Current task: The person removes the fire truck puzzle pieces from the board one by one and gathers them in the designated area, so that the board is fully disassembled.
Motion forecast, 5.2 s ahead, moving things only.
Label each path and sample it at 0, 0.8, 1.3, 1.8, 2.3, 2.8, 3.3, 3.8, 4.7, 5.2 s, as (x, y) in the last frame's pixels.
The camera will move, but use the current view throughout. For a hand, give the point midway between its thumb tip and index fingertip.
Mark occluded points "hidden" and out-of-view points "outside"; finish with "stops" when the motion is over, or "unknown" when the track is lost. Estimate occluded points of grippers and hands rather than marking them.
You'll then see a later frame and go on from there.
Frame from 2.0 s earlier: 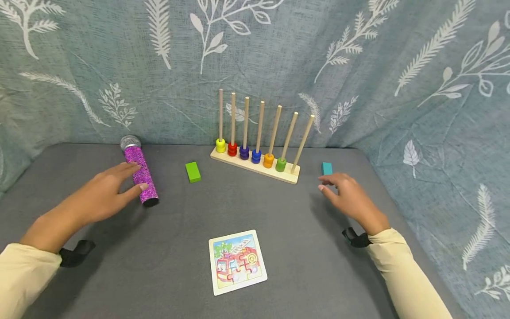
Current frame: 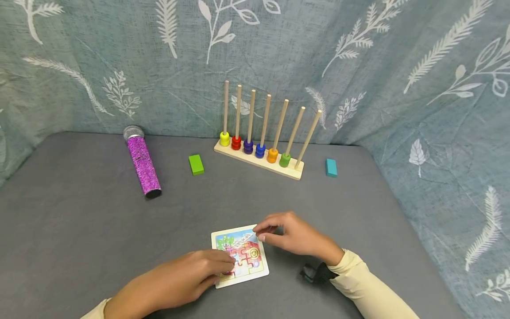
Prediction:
green tree corner puzzle piece: (222, 242) (222, 242) (222, 242) (222, 242) (222, 242) (222, 242) (230, 234) (231, 231) (237, 228) (252, 218)
left hand: (220, 272) (224, 275) (219, 273) (221, 269) (223, 265) (221, 269) (222, 269) (227, 263) (223, 267) (224, 268)
right hand: (246, 232) (238, 232) (235, 230) (231, 226) (225, 226) (219, 226) (218, 225) (217, 228) (224, 219) (239, 209)

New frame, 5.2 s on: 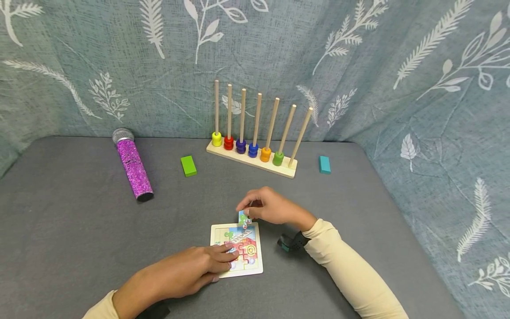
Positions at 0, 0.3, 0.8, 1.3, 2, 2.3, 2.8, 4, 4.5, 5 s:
green tree corner puzzle piece: (245, 218) (254, 210) (262, 201) (265, 194) stops
right hand: (232, 209) (242, 202) (250, 193) (253, 187) (256, 186) (255, 183) (245, 192) (221, 229) stops

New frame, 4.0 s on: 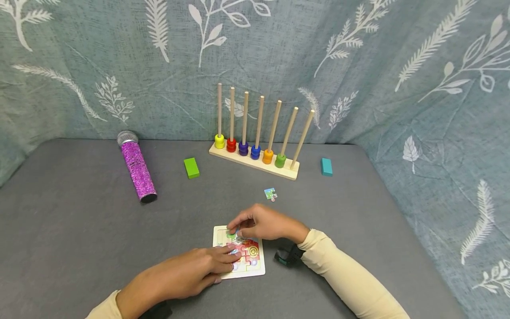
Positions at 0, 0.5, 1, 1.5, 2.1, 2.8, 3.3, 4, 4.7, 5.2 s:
blue sky puzzle piece with green tab: (235, 235) (235, 235) (235, 235) (235, 235) (236, 233) (237, 232) (240, 231) (248, 223) (265, 212) (275, 203)
right hand: (224, 230) (222, 230) (221, 231) (220, 231) (222, 225) (230, 226) (232, 227) (236, 218) (253, 205) (263, 197)

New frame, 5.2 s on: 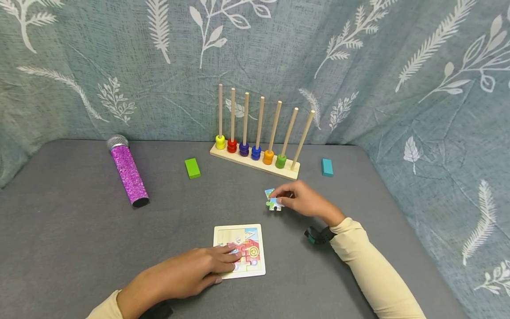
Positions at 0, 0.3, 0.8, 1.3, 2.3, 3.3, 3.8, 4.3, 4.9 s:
blue sky puzzle piece with green tab: (275, 204) (280, 199) (286, 193) stops
right hand: (264, 198) (269, 193) (275, 187) (274, 187) (276, 185) (262, 197) (254, 210) (245, 220) (237, 226)

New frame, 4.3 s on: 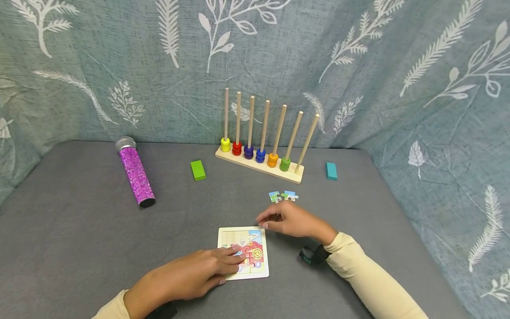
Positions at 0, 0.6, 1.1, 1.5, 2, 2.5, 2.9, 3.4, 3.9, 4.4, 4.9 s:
blue corner puzzle piece with red tab: (255, 235) (255, 235) (255, 236) (255, 236) (255, 236) (256, 235) (257, 236) (256, 235) (256, 234) (264, 227) (275, 219)
right hand: (249, 222) (242, 227) (238, 234) (238, 235) (236, 230) (239, 228) (242, 229) (239, 236) (239, 233) (250, 224) (261, 214)

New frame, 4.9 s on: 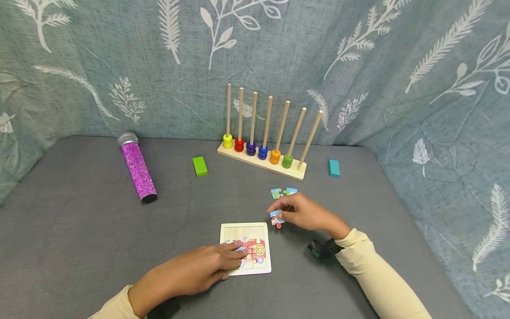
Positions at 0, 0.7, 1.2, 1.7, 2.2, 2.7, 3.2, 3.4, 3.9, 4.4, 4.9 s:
blue corner puzzle piece with red tab: (277, 217) (296, 209) (304, 201) (307, 195) stops
left hand: (229, 264) (229, 265) (228, 265) (229, 264) (229, 265) (229, 264) (227, 267) (226, 261) (219, 244) stops
right hand: (263, 212) (282, 202) (291, 193) (294, 190) (295, 189) (295, 189) (293, 188) (287, 191) (270, 205) (255, 223) (242, 232)

